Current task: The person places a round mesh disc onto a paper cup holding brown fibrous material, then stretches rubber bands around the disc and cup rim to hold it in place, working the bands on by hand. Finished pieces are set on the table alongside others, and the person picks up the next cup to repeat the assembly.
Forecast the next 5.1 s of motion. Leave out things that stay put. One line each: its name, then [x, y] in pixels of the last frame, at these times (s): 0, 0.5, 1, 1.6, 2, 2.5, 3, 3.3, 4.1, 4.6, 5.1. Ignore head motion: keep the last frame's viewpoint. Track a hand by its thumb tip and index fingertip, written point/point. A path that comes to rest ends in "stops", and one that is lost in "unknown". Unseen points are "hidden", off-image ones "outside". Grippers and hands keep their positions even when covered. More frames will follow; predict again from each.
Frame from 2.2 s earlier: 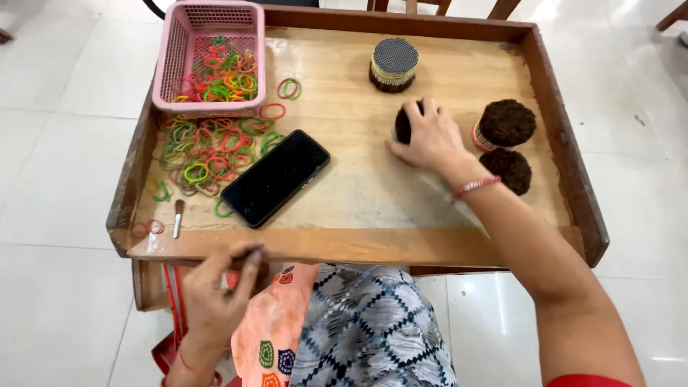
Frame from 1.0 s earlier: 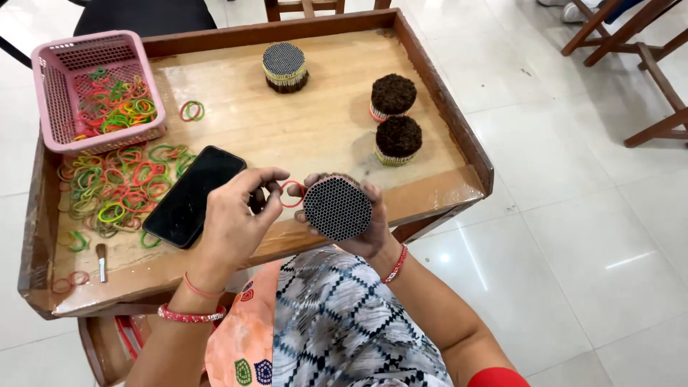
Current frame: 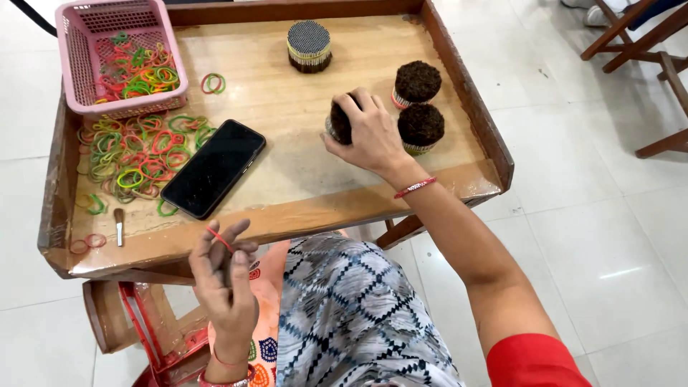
bundle of brown bristles in silver ferrules: [344, 120] [338, 135] [344, 222] [335, 231] [336, 228] [328, 231] [333, 222] [332, 225] [330, 226] [355, 125] [338, 136]
red rubber band: [219, 238] [258, 204] [298, 209] [298, 210] [294, 219] [290, 212] [282, 213] [290, 214] [293, 208] [250, 257] [239, 291]
left hand: [240, 252]/[215, 224] [319, 232]/[255, 186] [365, 257]/[296, 191] [353, 265]/[303, 193] [349, 258]/[298, 204] [344, 263]/[295, 201] [342, 268]/[279, 199] [341, 255]/[291, 201] [332, 262]/[296, 192] [248, 268]/[253, 244] [245, 295]/[238, 276]
right hand: [326, 144]/[335, 111] [325, 145]/[328, 122] [383, 195]/[337, 178] [370, 201]/[329, 189] [371, 200]/[328, 193] [364, 204]/[321, 196] [369, 202]/[323, 192] [370, 205]/[331, 189] [362, 197]/[318, 195] [334, 142]/[342, 106] [321, 155]/[330, 113]

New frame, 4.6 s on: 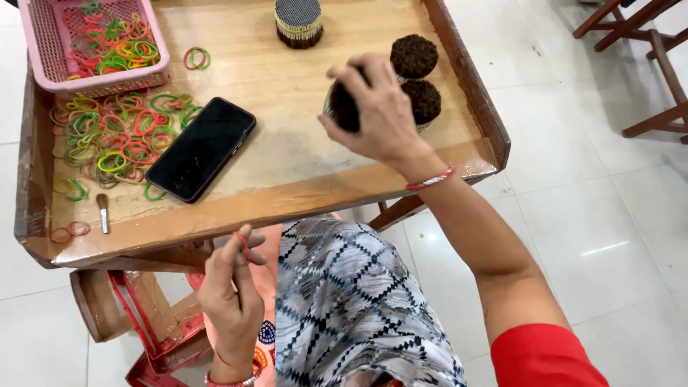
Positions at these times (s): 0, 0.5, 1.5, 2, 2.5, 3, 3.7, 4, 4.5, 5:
bundle of brown bristles in silver ferrules: [349, 103] [332, 116] [342, 91] [338, 97] [370, 147] [338, 114] [332, 189] [353, 200] [365, 199] [356, 205]
red rubber band: [242, 242] [233, 278] [224, 307] [245, 306] [266, 277] [278, 272] [342, 184] [381, 206] [353, 231] [328, 253]
left hand: [240, 253]/[245, 229] [238, 281]/[230, 262] [245, 298]/[215, 289] [278, 305]/[230, 283] [290, 285]/[251, 253] [297, 283]/[261, 254] [356, 229]/[327, 158] [363, 236]/[325, 181] [365, 252]/[366, 236] [339, 264]/[312, 214]
right hand: [327, 121]/[335, 82] [314, 136]/[323, 91] [320, 106]/[333, 67] [327, 102]/[332, 84] [409, 104]/[345, 113] [320, 134]/[327, 105] [354, 155]/[318, 156] [388, 166]/[342, 166] [413, 185]/[361, 165] [391, 198]/[350, 173]

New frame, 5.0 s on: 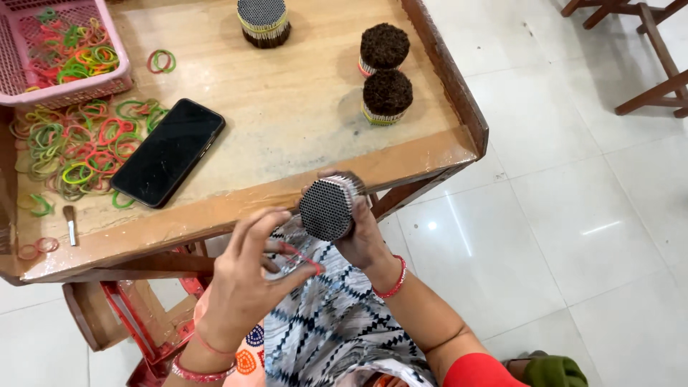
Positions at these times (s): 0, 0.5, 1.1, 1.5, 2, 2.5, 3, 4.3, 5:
bundle of brown bristles in silver ferrules: [331, 205] [335, 206] [339, 201] [353, 190] [323, 227] [302, 247] [311, 232] [237, 155] [323, 221]
red rubber band: [301, 256] [313, 223] [351, 230] [355, 242] [231, 253] [289, 249] [305, 234] [226, 142] [329, 203]
green rubber band: [131, 110] [131, 110] [131, 110] [131, 110] [131, 110] [131, 110] [131, 110] [181, 128] [248, 230]
left hand: [313, 266]/[283, 217] [331, 260]/[297, 196] [343, 250]/[331, 243] [336, 289]/[328, 272] [215, 249]/[191, 213] [308, 287]/[261, 216] [257, 227]/[267, 215] [161, 113]/[152, 98] [275, 260]/[241, 208]
right hand: [364, 198]/[325, 173] [357, 206]/[331, 176] [377, 179]/[341, 175] [392, 171]/[348, 163] [372, 221]/[313, 192] [304, 311]/[295, 222] [309, 274]/[295, 199] [242, 132]/[214, 124] [354, 207]/[308, 197]

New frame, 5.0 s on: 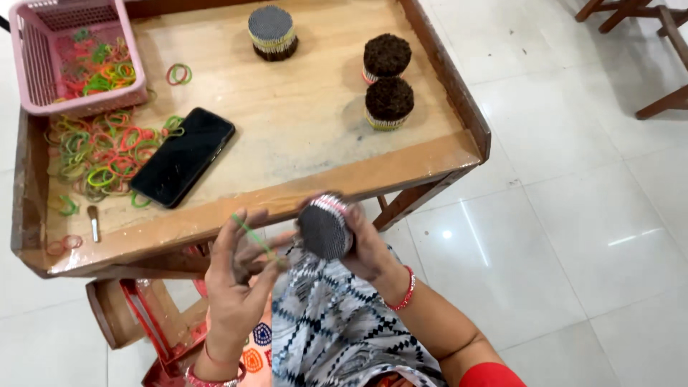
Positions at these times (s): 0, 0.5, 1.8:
bundle of brown bristles in silver ferrules: [326, 226] [333, 239] [322, 234]
red rubber band: [331, 209] hidden [337, 224]
green rubber band: [254, 236] [354, 238] [256, 255]
left hand: [280, 264]/[247, 216] [351, 270]/[306, 208] [285, 290]/[244, 222]
right hand: [355, 212]/[312, 203] [361, 206]/[324, 209] [341, 263]/[325, 199]

